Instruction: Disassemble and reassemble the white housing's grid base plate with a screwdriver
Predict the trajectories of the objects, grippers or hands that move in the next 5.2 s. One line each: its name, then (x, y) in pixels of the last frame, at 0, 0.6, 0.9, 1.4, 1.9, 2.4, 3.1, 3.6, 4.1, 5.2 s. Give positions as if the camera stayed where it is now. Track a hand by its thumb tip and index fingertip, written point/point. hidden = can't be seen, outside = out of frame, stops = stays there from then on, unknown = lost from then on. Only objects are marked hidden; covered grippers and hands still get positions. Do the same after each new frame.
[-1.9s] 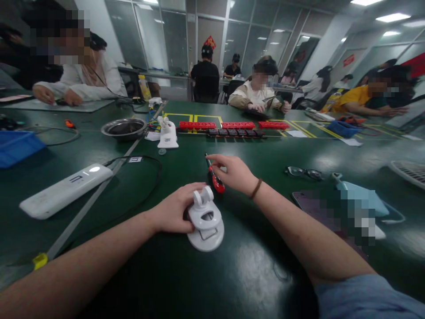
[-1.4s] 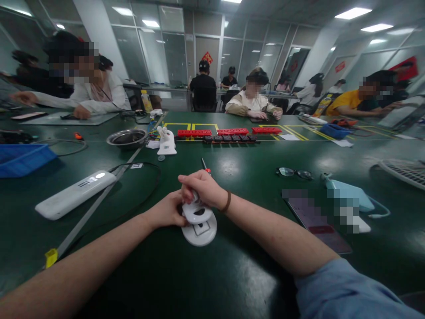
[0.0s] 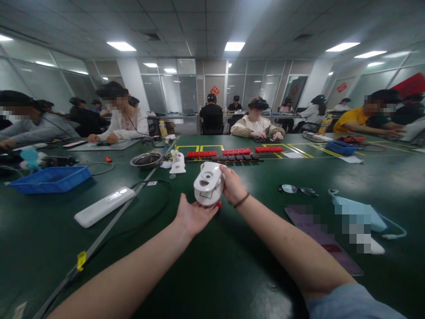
white clamp housing with grid base: (209, 184) (206, 180) (206, 183) (200, 194) (207, 196) (211, 206) (191, 239) (196, 246) stops
white two-pronged hinge bracket: hidden (242, 195) (242, 195) (242, 195) (242, 195) (242, 195) (242, 195) (232, 185) (221, 174) hidden
left hand: (186, 193)/(207, 190) (202, 187)/(206, 185) (204, 189)/(208, 184) (196, 185)/(204, 180) (193, 187)/(204, 186) (206, 194)/(212, 189) (185, 183)/(186, 181) (189, 182)/(193, 182) (201, 182)/(203, 181) (199, 181)/(203, 181)

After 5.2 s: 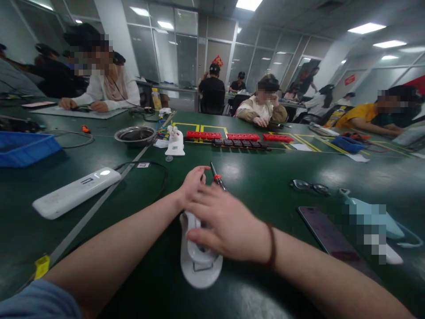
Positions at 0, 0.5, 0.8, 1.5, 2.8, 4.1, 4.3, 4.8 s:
white clamp housing with grid base: (200, 254) (200, 254) (200, 254) (200, 254) (201, 206) (203, 230) stops
white two-pronged hinge bracket: hidden (215, 227) (215, 227) hidden hidden (199, 183) (201, 183) hidden
round metal washer: hidden (193, 164) (217, 173) (218, 203) hidden hidden hidden hidden
left hand: (205, 169)/(209, 170) (199, 157)/(206, 155) (221, 159)/(234, 163) (227, 190)/(237, 197) (200, 195)/(205, 203) (197, 209)/(183, 214) (194, 209)/(184, 214) (197, 216)/(196, 216)
right hand: (190, 225)/(189, 206) (215, 193)/(213, 175) (221, 200)/(228, 178) (238, 204)/(242, 205) (208, 198)/(208, 198) (214, 211)/(206, 196) (213, 211)/(206, 198) (208, 210)/(210, 210)

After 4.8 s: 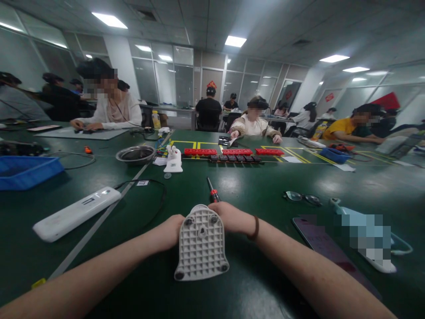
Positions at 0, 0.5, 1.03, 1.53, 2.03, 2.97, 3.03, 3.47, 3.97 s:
white clamp housing with grid base: (201, 245) (205, 254) (205, 254) (205, 254) (205, 254) (205, 254) (205, 254) (205, 254) hidden
red and black screwdriver: (213, 194) (213, 196) (390, 118) hidden hidden hidden hidden hidden outside
small dark screw: hidden hidden hidden hidden hidden (206, 203) (206, 202) (222, 172) (251, 165)
left hand: (195, 231)/(194, 231) (180, 210)/(180, 201) (168, 148)/(171, 145) unknown
right hand: (206, 224)/(208, 224) (212, 205)/(213, 191) (333, 142)/(324, 127) unknown

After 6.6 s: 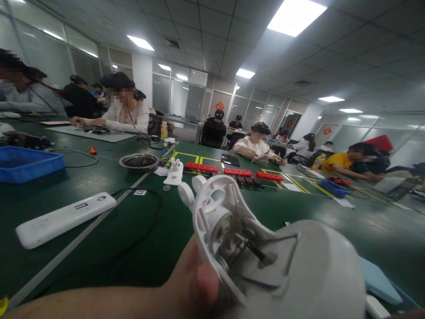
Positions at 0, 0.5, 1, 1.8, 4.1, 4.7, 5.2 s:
white clamp housing with grid base: hidden hidden (248, 262) (248, 257) (206, 282) (210, 278) (204, 243)
white two-pronged hinge bracket: hidden hidden (229, 219) hidden (216, 247) hidden hidden
red and black screwdriver: hidden hidden hidden (348, 199) (222, 223) stops

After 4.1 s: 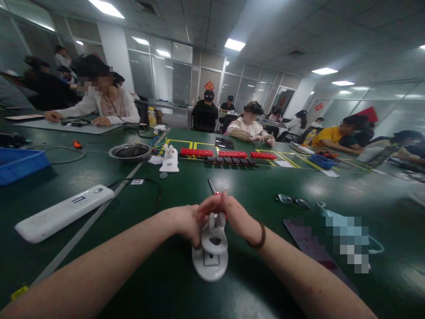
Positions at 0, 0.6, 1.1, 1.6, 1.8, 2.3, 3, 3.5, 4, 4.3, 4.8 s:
white clamp housing with grid base: (211, 249) (212, 246) (204, 218) (225, 194) (231, 187) (218, 195) (198, 247) (195, 259) stops
white two-pronged hinge bracket: (216, 221) hidden hidden hidden (251, 206) (251, 206) (251, 206) (251, 206) (246, 204) (232, 185) (201, 220)
round metal washer: hidden hidden hidden hidden hidden hidden (179, 191) (188, 198) (190, 201) (190, 203) hidden
left hand: (199, 250)/(210, 231) (203, 246)/(216, 218) (197, 215)/(209, 184) (203, 171)/(210, 175) (203, 185)/(221, 193) (207, 201)/(215, 195) (182, 185)/(182, 178) (192, 188)/(193, 185) (195, 197)/(196, 189) (196, 191)/(198, 188) (198, 191)/(200, 187)
right hand: (221, 189)/(204, 210) (236, 176)/(236, 189) (228, 177)/(221, 184) (235, 173)/(229, 175) (241, 169)/(239, 170) (227, 179)/(228, 176) (199, 210)/(198, 211) (202, 214)/(206, 214) (240, 205)/(248, 206) (233, 181)/(228, 188) (194, 220)/(191, 208)

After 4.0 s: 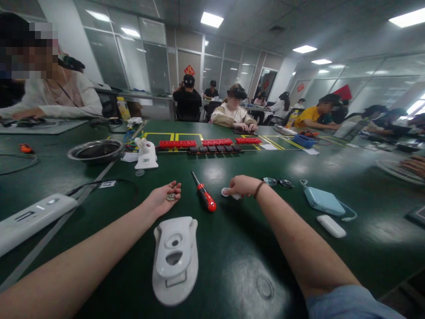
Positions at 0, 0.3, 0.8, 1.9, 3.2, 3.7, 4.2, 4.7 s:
white clamp housing with grid base: (175, 258) (175, 258) (175, 258) (175, 258) (175, 258) (175, 258) (177, 247) (178, 209)
white two-pronged hinge bracket: (230, 192) (212, 174) (173, 220) (165, 235) (193, 276) (178, 251) (168, 234) hidden
round metal washer: (171, 197) (170, 199) hidden hidden (182, 242) (177, 261) (214, 208) (187, 186)
left hand: (176, 191)/(175, 183) (176, 185)/(178, 182) (178, 186)/(180, 181) (182, 188)/(184, 183) (169, 186)/(184, 177) unknown
right hand: (225, 194)/(233, 194) (214, 170)/(209, 179) (166, 220)/(162, 207) (160, 211)/(157, 239) (177, 245)/(185, 238) (167, 281)/(184, 269) (188, 234)/(206, 219) (191, 186)/(187, 192)

